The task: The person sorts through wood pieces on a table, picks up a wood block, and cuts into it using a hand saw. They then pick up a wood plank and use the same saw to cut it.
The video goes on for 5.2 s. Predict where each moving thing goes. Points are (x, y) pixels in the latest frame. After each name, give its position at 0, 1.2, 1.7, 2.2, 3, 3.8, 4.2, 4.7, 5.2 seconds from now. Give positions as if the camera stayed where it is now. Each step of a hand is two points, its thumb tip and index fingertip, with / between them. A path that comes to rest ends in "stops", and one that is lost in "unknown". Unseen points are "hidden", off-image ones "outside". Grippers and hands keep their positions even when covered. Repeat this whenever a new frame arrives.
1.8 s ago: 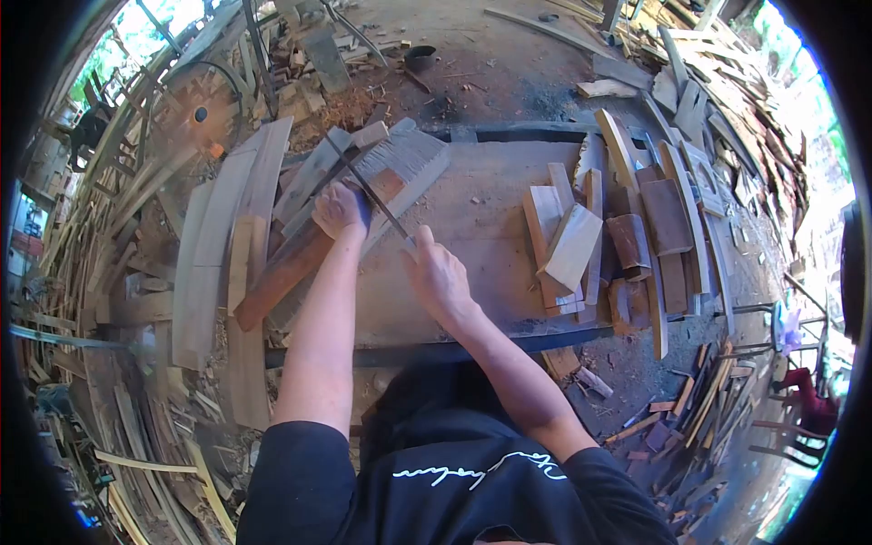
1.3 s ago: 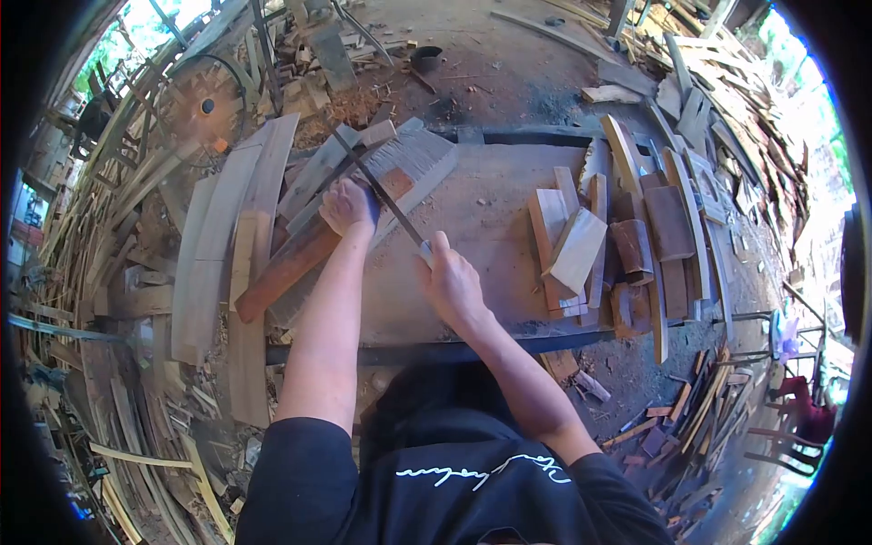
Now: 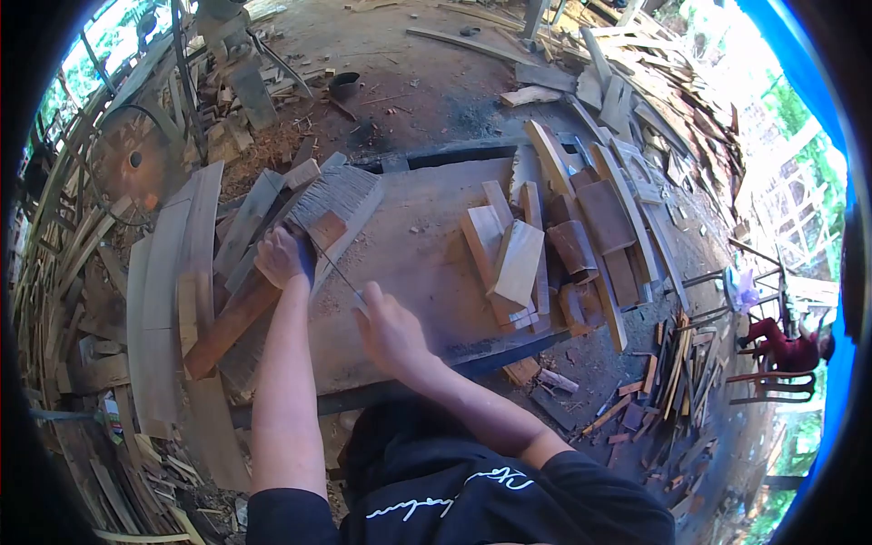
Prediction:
hand saw: (331, 263) (359, 286) (376, 301) (376, 306) (332, 251) (333, 250) (342, 260) (335, 252) (330, 248)
right hand: (360, 315)/(371, 305) (402, 352)/(416, 338) (411, 354)/(426, 341) (415, 357)/(427, 346) (368, 307)/(375, 299) (382, 318)/(387, 305) (386, 323)/(392, 312) (374, 311)/(383, 302) (367, 303)/(375, 295)

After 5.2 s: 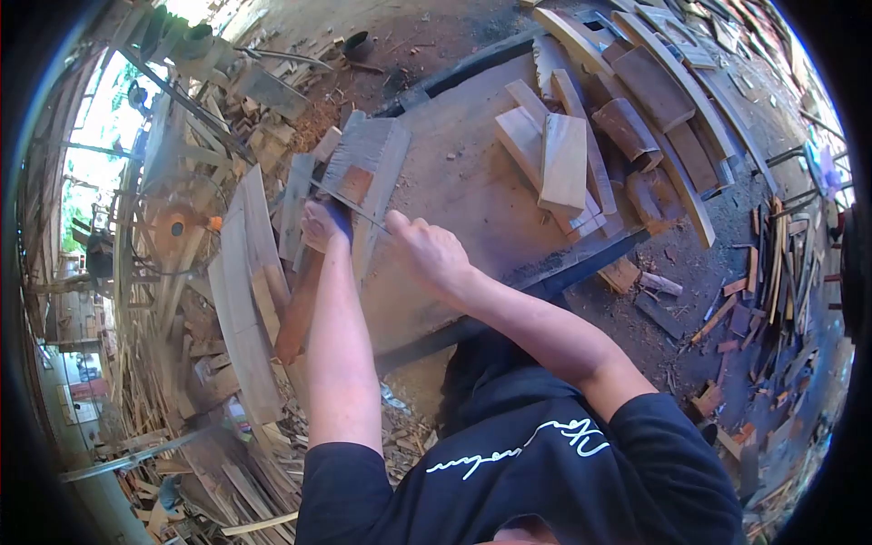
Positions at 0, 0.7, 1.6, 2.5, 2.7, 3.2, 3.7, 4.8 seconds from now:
hand saw: (352, 206) (402, 242) (391, 236) (513, 261) (519, 262) (523, 254) (518, 231) (525, 227)
reddish-brown wood plank: (315, 260) (319, 261) (321, 265) (317, 274) (316, 278) (315, 286) (313, 280) (307, 276)
left hand: (326, 195)/(324, 208) (319, 203)/(328, 208) (317, 199)/(324, 204) (366, 223)/(345, 209) (363, 229)/(345, 213) (361, 242)/(348, 225) (346, 224)/(326, 211) (340, 221)/(330, 206)
right hand: (406, 247)/(411, 236) (446, 285)/(460, 270) (462, 296)/(475, 280) (576, 358)/(588, 345) (581, 357)/(591, 345) (582, 352)/(590, 346) (574, 338)/(583, 333) (577, 328)/(587, 326)

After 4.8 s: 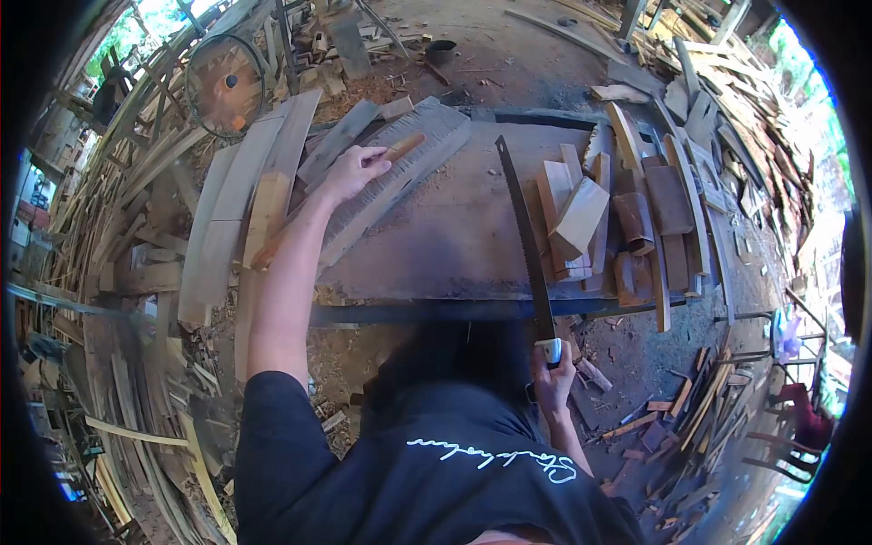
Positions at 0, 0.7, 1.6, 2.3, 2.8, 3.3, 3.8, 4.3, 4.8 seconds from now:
hand saw: (530, 249) (517, 240) (528, 273) (500, 222) (421, 181) (415, 191) (419, 192) stops
left hand: (390, 166)/(384, 151) (393, 175)/(376, 149) (395, 173)/(377, 152) (383, 180)/(368, 157) (374, 145)/(367, 156) (359, 152)/(361, 157) (362, 153)/(361, 160) (364, 151)/(361, 159) (370, 146)/(365, 160)
right hand: (538, 348)/(545, 352) (531, 334)/(541, 335) (542, 373)/(554, 369) (511, 347)/(524, 335) (451, 270)/(463, 256) (456, 279)/(468, 263) (453, 274)/(470, 270) (457, 273)/(473, 271) (454, 264)/(470, 260)

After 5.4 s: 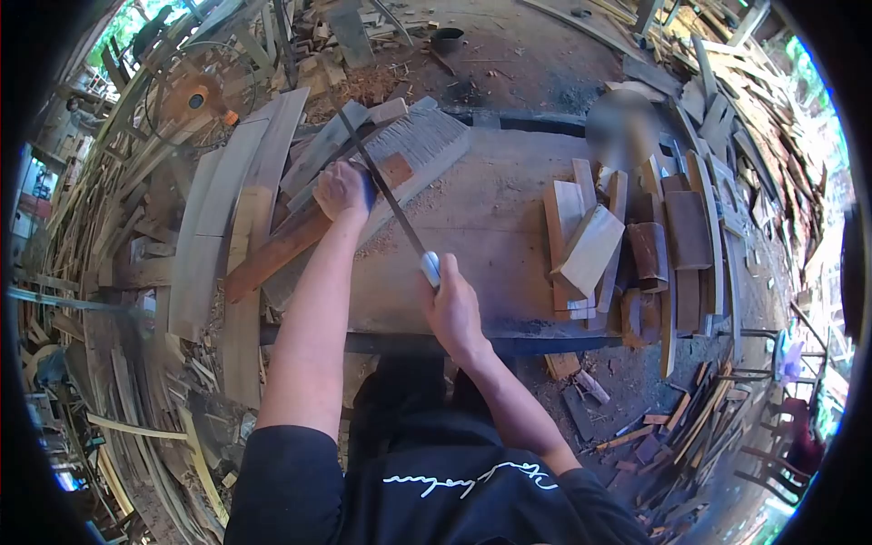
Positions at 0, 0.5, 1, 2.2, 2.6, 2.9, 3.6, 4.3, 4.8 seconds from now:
hand saw: (395, 207) (393, 205) (394, 215) (387, 202) (411, 237) (413, 236) (409, 231) (404, 216) (407, 222)
right hand: (425, 284)/(442, 283) (431, 301)/(448, 295) (431, 308)/(449, 305) (427, 297)/(445, 292) (448, 335)/(466, 329) (460, 337)/(479, 322) (445, 325)/(462, 319) (439, 307)/(457, 301) (446, 324)/(464, 316)

